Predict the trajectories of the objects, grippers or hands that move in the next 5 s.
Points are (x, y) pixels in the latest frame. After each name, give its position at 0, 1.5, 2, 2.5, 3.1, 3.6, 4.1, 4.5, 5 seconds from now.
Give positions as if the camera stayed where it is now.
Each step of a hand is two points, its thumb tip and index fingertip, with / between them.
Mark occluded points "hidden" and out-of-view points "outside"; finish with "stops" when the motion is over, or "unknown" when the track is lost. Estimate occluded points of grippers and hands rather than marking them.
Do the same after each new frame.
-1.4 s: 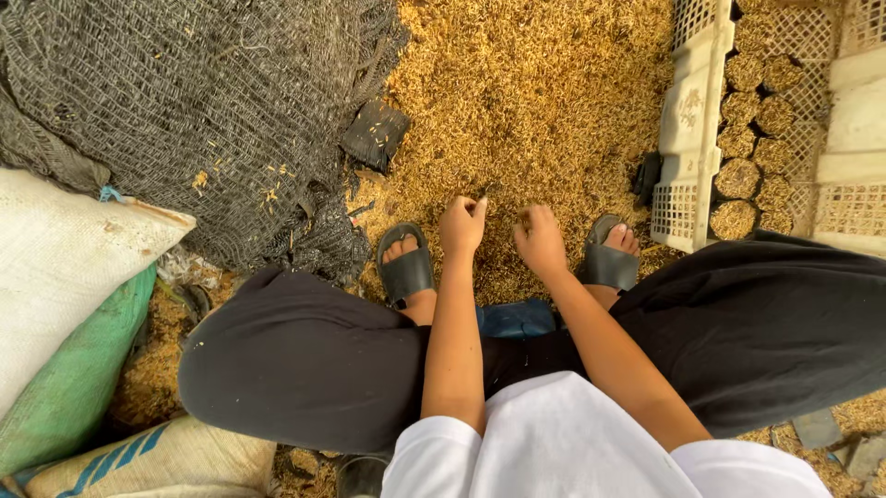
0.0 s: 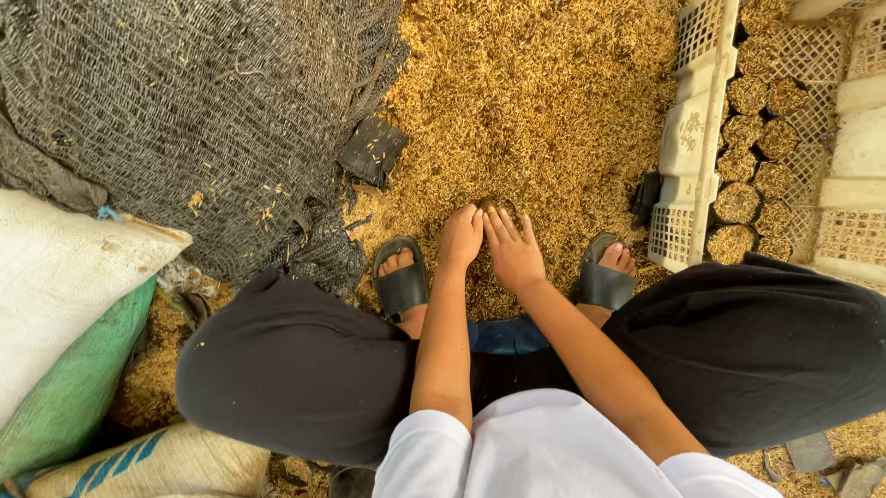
left hand: (480, 208)/(474, 219) (481, 201)/(478, 189) (489, 204)/(488, 201) (456, 238)/(453, 205) (472, 222)/(470, 196) (489, 232)/(478, 225) (495, 217)/(493, 212) (498, 243)/(493, 248) (476, 237)/(464, 211)
right hand: (501, 249)/(487, 211) (487, 254)/(484, 219) (485, 253)/(486, 220) (518, 228)/(522, 217) (513, 230)/(506, 214) (510, 227)/(512, 216) (509, 212)/(503, 198) (517, 212)/(514, 201) (495, 209)/(491, 192)

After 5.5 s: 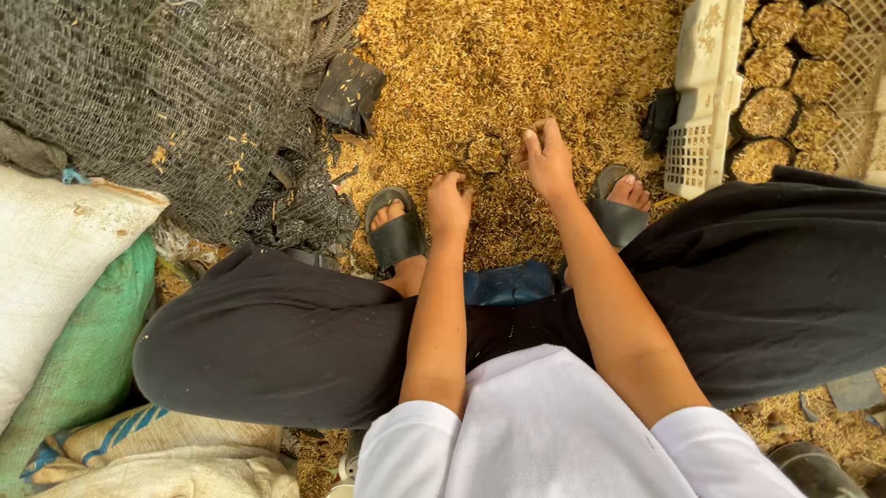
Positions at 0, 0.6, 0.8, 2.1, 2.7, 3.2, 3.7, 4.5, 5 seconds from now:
left hand: (471, 188)/(461, 173) (479, 183)/(469, 167) (481, 184)/(476, 171) (453, 164)/(449, 166) (463, 175)/(450, 154) (450, 143)/(453, 124) (395, 154)/(397, 153) (390, 148)/(380, 142) (384, 147)/(373, 142)
right hand: (524, 129)/(526, 132) (516, 154)/(527, 155) (506, 175)/(507, 157) (515, 152)/(519, 145) (487, 184)/(480, 143) (563, 167)/(560, 138) (531, 143)/(527, 119) (541, 159)/(548, 137) (500, 182)/(502, 159)

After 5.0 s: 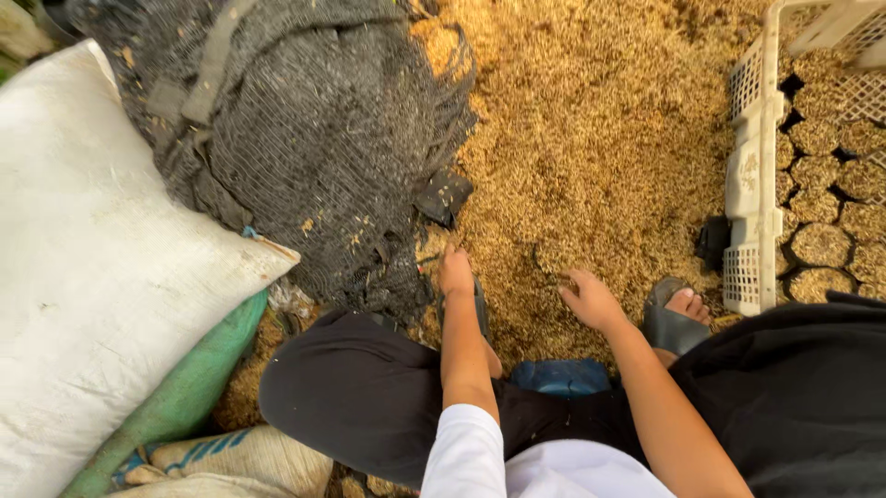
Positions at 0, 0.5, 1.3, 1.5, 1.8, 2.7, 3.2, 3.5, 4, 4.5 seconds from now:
small black planting bag filled with rice husks: (555, 257) (555, 257) (559, 258) (561, 259) (552, 267) (547, 263) (546, 255) (564, 252) (599, 259) (612, 258)
left hand: (459, 248)/(450, 243) (219, 114)/(151, 129) (539, 262)/(533, 265) (543, 263)/(535, 267) (538, 272)/(538, 260) (547, 252)/(539, 249) (537, 252)/(533, 247) (536, 248)/(533, 245) (571, 242)/(565, 241) (577, 233)/(571, 238)
right hand: (559, 288)/(562, 269) (547, 261)/(551, 250) (576, 264)/(585, 252) (561, 282)/(588, 238) (549, 283)/(552, 240) (560, 306)/(559, 268) (541, 303)/(541, 260) (548, 261)/(567, 234) (588, 242)/(585, 251) (606, 232)/(609, 243)

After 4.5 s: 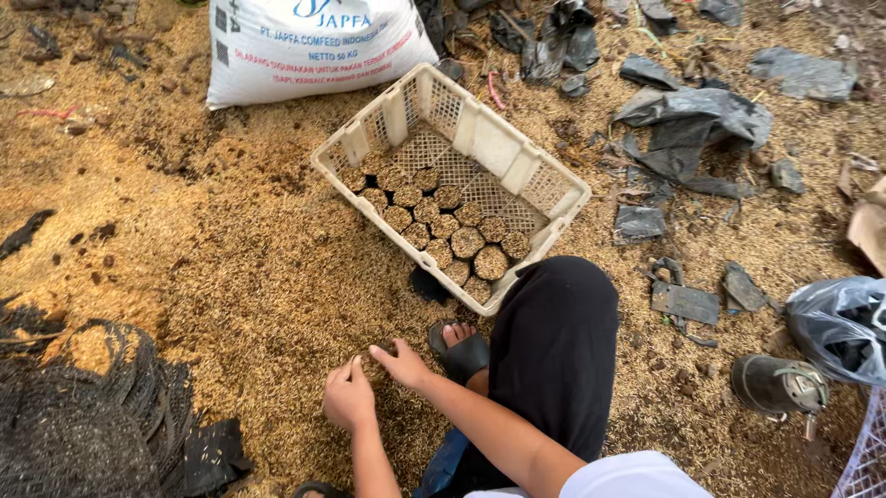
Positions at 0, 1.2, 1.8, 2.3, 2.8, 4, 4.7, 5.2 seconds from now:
small black planting bag filled with rice husks: (378, 362) (362, 317) (444, 140) (404, 170) (406, 173) (378, 156) stops
empty black plastic planting bag: hidden hidden hidden hidden hidden hidden (435, 282) (346, 308)
left hand: (356, 359)/(357, 365) (353, 370)/(334, 364) (390, 402)/(337, 413) (397, 445)/(343, 452) (396, 441)/(344, 453) (392, 401)/(377, 406) (383, 376)/(377, 388) (371, 377)/(366, 383)
right hand: (364, 346)/(380, 345) (356, 307)/(359, 307) (441, 133)/(449, 140) (395, 154)/(414, 160) (398, 149)/(410, 163) (351, 140)/(350, 126) (431, 309)/(441, 290) (362, 310)/(362, 295)

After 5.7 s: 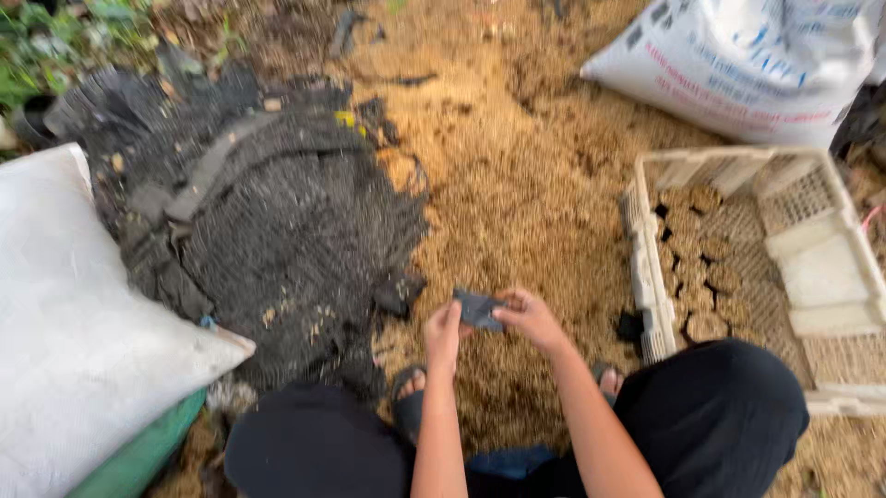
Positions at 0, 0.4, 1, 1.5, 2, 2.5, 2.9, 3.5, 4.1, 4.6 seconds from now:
empty black plastic planting bag: (479, 310) (494, 295) (496, 303) (508, 294) (501, 300) (505, 310) (509, 305) (504, 316) (507, 321) (506, 325)
left hand: (453, 302)/(463, 301) (472, 303)/(474, 308) (494, 315)/(486, 312) (499, 314)/(491, 299) (490, 320)/(490, 319) (499, 318)/(496, 316) (497, 320)/(484, 314) (487, 326)/(479, 316) (485, 327)/(481, 308) (493, 321)/(492, 314)
right hand: (492, 312)/(493, 301) (520, 294)/(525, 276) (503, 312)/(507, 306) (512, 314)/(512, 312) (508, 316)/(512, 310) (511, 315)/(517, 303) (524, 309)/(528, 288) (527, 317)/(527, 295) (518, 323)/(521, 309) (516, 324)/(517, 310)

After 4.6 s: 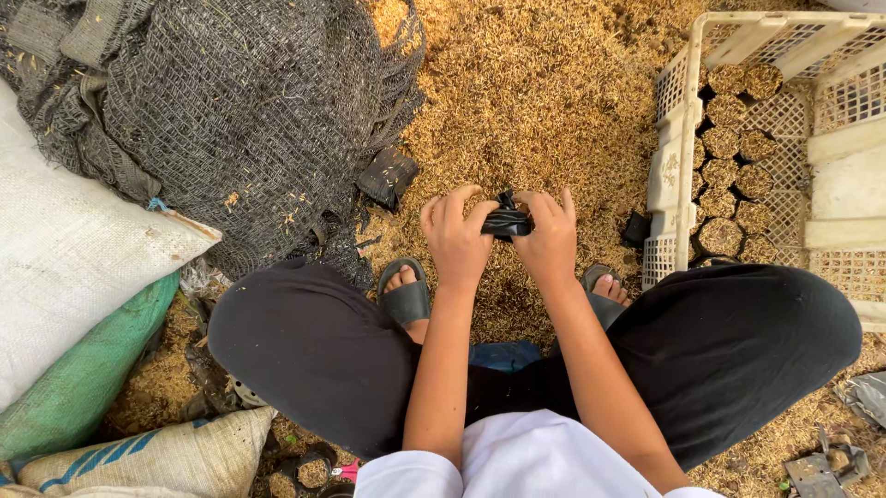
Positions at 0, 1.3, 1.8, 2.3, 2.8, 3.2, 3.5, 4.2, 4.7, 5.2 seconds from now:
empty black plastic planting bag: (507, 219) (501, 222) (512, 221) (503, 225) (502, 231) (505, 231) (503, 231) (485, 232) (478, 229) (471, 222)
left hand: (492, 213)/(492, 205) (497, 219)/(458, 201) (497, 222)/(477, 199) (477, 231)/(477, 215) (493, 213)/(490, 216) (485, 237)/(473, 215) (483, 217)/(470, 215) (464, 232)/(472, 235) (449, 224)/(456, 225) (441, 217)/(450, 221)
right hand: (517, 218)/(520, 202) (521, 223)/(526, 209) (520, 215)/(523, 203) (536, 225)/(529, 212) (519, 220)/(513, 213) (520, 233)/(517, 221) (514, 232)/(515, 221) (495, 230)/(505, 213) (501, 216)/(508, 202) (486, 238)/(487, 233)

